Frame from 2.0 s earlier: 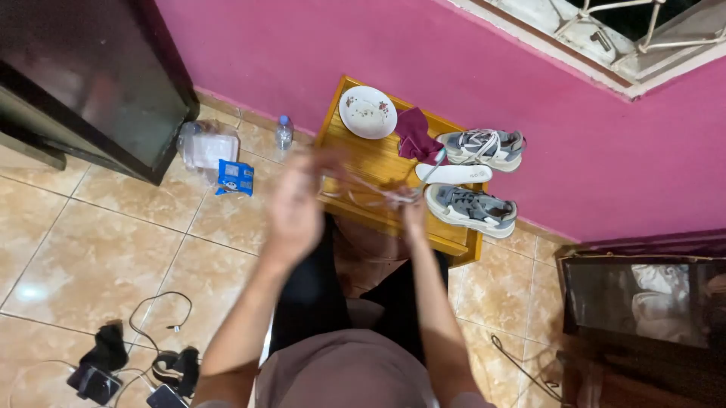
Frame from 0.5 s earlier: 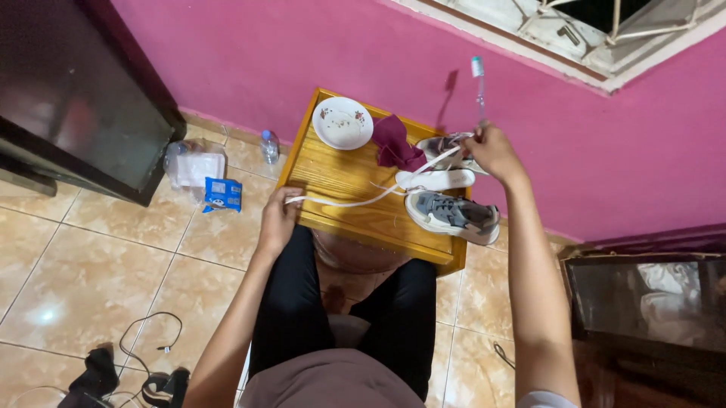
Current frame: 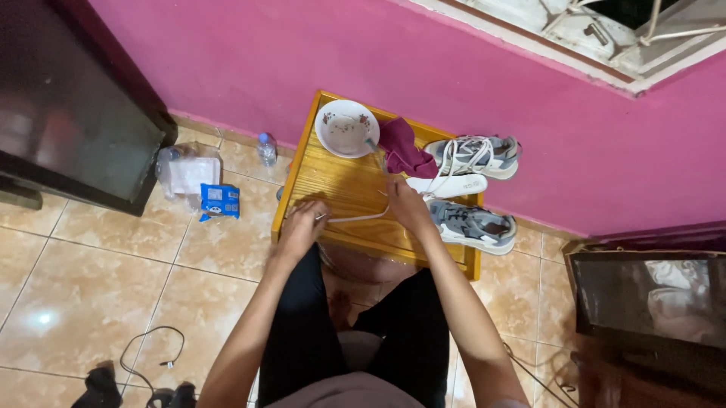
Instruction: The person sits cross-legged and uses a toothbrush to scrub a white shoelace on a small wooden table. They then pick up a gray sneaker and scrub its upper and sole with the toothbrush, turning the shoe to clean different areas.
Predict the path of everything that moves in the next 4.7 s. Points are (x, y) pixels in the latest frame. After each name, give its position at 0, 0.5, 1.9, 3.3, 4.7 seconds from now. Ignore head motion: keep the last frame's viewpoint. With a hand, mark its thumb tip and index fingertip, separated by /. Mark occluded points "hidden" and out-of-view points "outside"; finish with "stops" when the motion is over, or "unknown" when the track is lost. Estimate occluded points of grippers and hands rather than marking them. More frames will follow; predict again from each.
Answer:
white shoelace: (361, 218) (366, 190) (354, 206) (361, 202) (361, 199)
toothbrush: (380, 162) (358, 135) (386, 181) (348, 226) (361, 222)
left hand: (327, 217)/(327, 214) (355, 207)/(354, 201) (317, 218)/(322, 215) (332, 226)/(326, 212) (337, 228)/(328, 209)
right hand: (387, 180)/(390, 184) (367, 151)/(371, 147) (387, 198)/(388, 189) (364, 247)/(359, 230) (368, 246)/(360, 227)

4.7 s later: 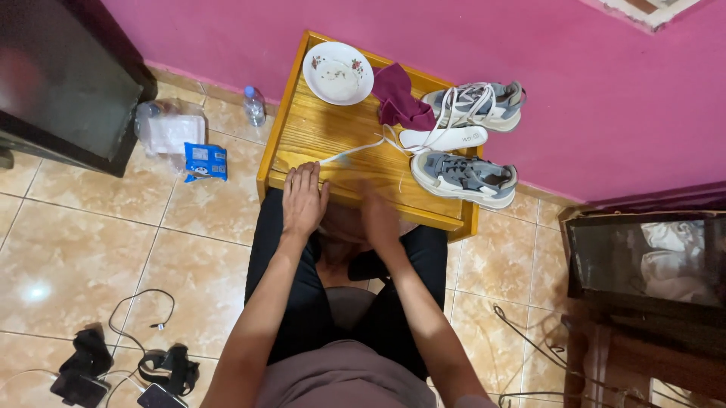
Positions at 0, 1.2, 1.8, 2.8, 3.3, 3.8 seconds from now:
toothbrush: (355, 176) (370, 171) (362, 166) (367, 169) (376, 166) (376, 166)
right hand: (363, 200)/(353, 181) (376, 192)/(367, 176) (371, 193)/(369, 170) (378, 194)/(371, 175) (376, 196)/(370, 182) (378, 195)/(371, 182)

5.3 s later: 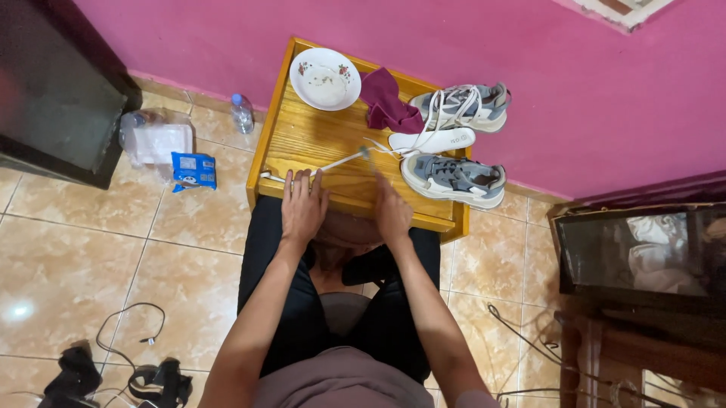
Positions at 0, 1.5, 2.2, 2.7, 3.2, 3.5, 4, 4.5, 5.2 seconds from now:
white shoelace: (338, 163) (350, 166) (355, 164) (336, 163) (342, 163) (342, 163) (349, 159) (351, 163) (337, 166)
toothbrush: (373, 168) (379, 174) (343, 191) (363, 176) (373, 173) (379, 174) (348, 182) (348, 185) (368, 174)
right hand: (376, 197)/(370, 175) (384, 198)/(382, 179) (365, 209)/(360, 200) (376, 203)/(373, 178) (375, 199)/(368, 181) (382, 199)/(377, 177) (357, 204)/(353, 185) (367, 205)/(358, 190) (369, 201)/(364, 179)

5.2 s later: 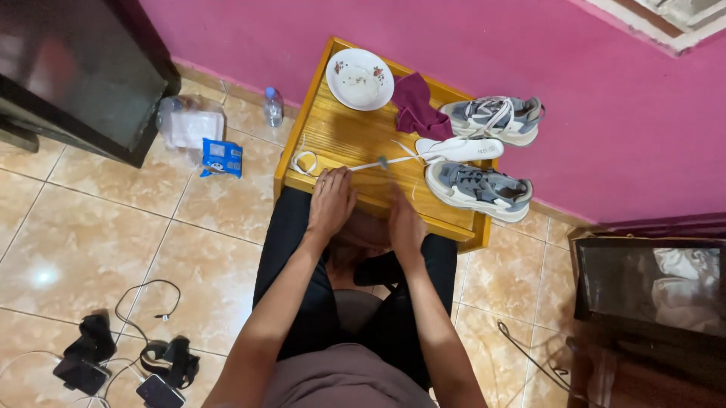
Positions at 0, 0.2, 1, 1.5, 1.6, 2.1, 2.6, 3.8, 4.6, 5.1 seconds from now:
white shoelace: (361, 168) (361, 169) (378, 165) (376, 169) (369, 168) (371, 163) (369, 163) (367, 162) (363, 167) (364, 168)
toothbrush: (390, 179) (385, 180) (377, 184) (367, 192) (398, 182) (376, 186) (370, 183) (366, 185) (398, 176) (384, 179)
left hand: (355, 190)/(348, 170) (358, 188)/(350, 168) (355, 189)/(354, 169) (358, 190)/(350, 173) (356, 187)/(349, 171) (357, 188)/(346, 170) (351, 193)/(354, 170) (346, 208)/(344, 169) (341, 186)/(343, 173) (341, 191)/(351, 169)
right hand: (389, 205)/(386, 183) (385, 207)/(379, 190) (381, 208)/(376, 188) (384, 211)/(379, 193) (394, 210)/(391, 195) (380, 209)/(379, 201) (385, 203)/(383, 184) (386, 208)/(380, 188) (405, 203)/(403, 184) (390, 207)/(390, 188)

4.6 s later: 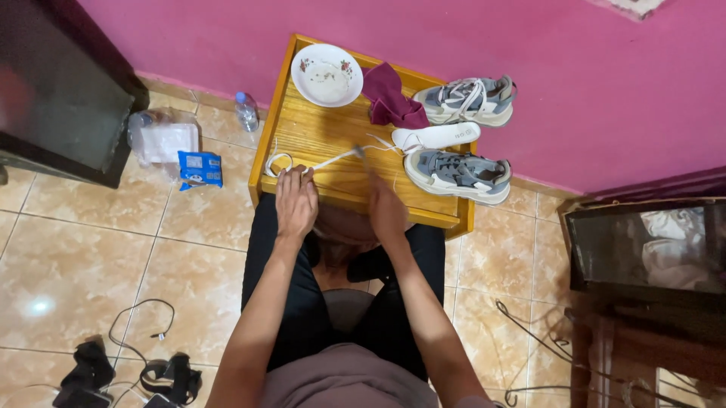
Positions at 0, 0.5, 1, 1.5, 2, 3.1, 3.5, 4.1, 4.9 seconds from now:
toothbrush: (368, 165) (354, 170) (372, 168) (340, 178) (370, 161) (357, 174) (378, 167) (375, 161) (369, 159)
right hand: (378, 192)/(374, 173) (364, 198)/(361, 178) (371, 197)/(371, 183) (354, 201)/(345, 182) (381, 193)/(374, 168) (363, 201)/(356, 180) (380, 193)/(374, 170) (391, 189)/(384, 164) (381, 187)/(378, 166)

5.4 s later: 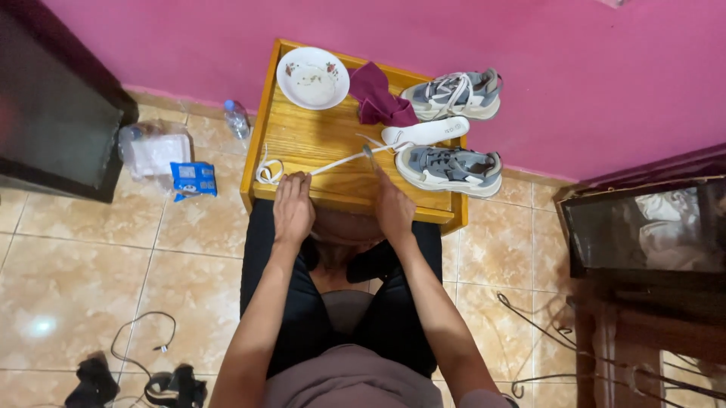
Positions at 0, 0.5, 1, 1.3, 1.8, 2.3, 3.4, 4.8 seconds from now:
toothbrush: (374, 165) (348, 172) (361, 170) (356, 169) (347, 179) (337, 190) stops
right hand: (382, 193)/(374, 168) (369, 199)/(362, 174) (375, 198)/(369, 174) (372, 200)/(367, 177) (358, 204)/(350, 185) (357, 205)/(347, 184) (356, 204)/(347, 188) (354, 206)/(346, 190)

